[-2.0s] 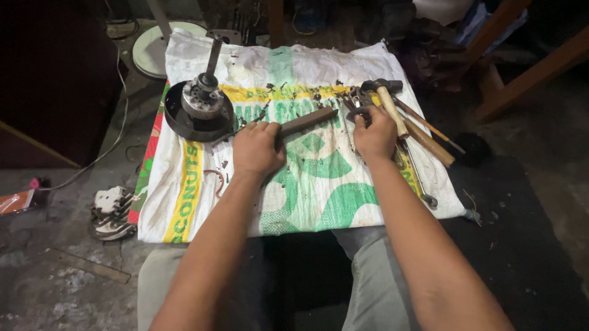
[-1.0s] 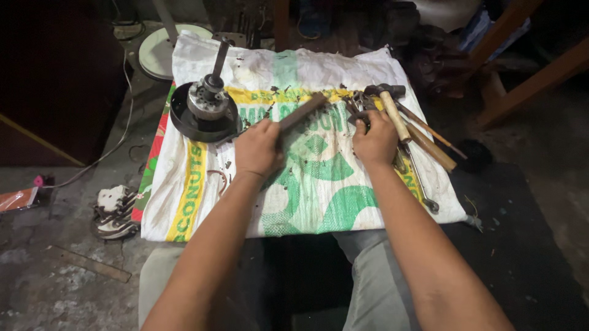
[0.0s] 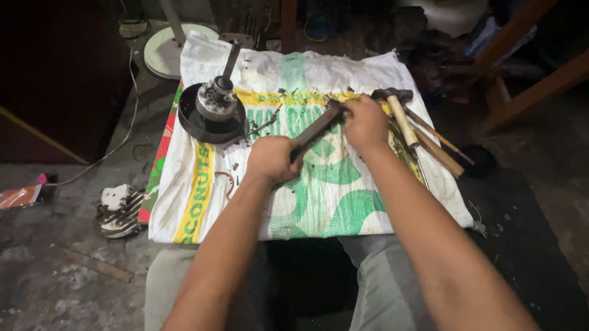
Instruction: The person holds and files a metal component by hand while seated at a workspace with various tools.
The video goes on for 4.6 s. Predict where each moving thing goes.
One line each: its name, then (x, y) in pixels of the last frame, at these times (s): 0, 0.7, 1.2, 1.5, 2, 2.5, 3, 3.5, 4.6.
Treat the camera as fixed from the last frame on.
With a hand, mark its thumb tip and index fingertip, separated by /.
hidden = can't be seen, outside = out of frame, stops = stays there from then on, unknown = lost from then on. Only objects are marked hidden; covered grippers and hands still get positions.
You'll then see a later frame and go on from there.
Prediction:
small dark metal piece: (339, 108) (335, 112) (300, 137) (321, 122) (299, 136) (336, 110) (298, 138) (332, 111) (334, 108)
right hand: (347, 115)/(343, 107) (344, 118)/(335, 111) (309, 145)/(301, 142) (332, 130)/(323, 123) (314, 153)/(302, 142) (347, 122)/(338, 106) (315, 157)/(302, 142) (337, 136)/(327, 117) (344, 124)/(333, 109)

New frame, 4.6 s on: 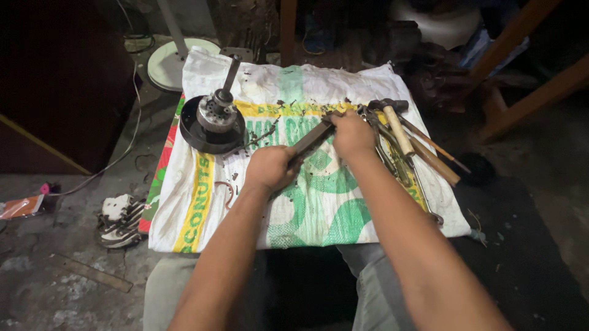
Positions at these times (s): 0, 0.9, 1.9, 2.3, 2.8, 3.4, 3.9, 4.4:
small dark metal piece: (331, 118) (304, 144) (319, 136) (312, 142) (286, 153) (303, 147) (288, 152) (298, 145)
left hand: (301, 162)/(293, 160) (300, 165)/(298, 155) (283, 157)/(281, 140) (279, 158)/(280, 139) (283, 157)/(287, 141) (284, 154)/(283, 141) stops
right hand: (342, 133)/(330, 118) (318, 164)/(303, 145) (316, 142)/(312, 136) (314, 153)/(311, 146) (295, 162)/(292, 154) (305, 152)/(304, 145) (298, 161)/(295, 153) (320, 171)/(303, 145)

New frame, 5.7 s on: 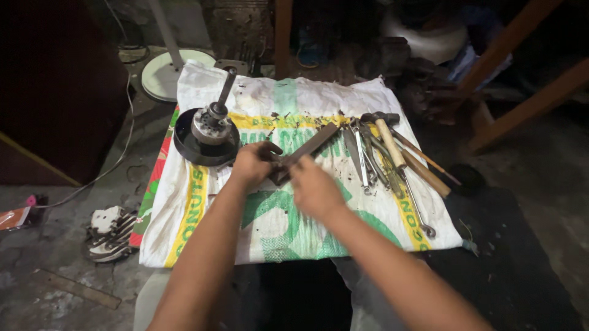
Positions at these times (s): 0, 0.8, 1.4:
small dark metal piece: (287, 165) (286, 168) (331, 138)
left hand: (278, 165)/(281, 154) (280, 169)/(281, 159) (287, 179)/(284, 165)
right hand: (301, 184)/(295, 170) (295, 182)/(290, 177) (337, 148)/(336, 138)

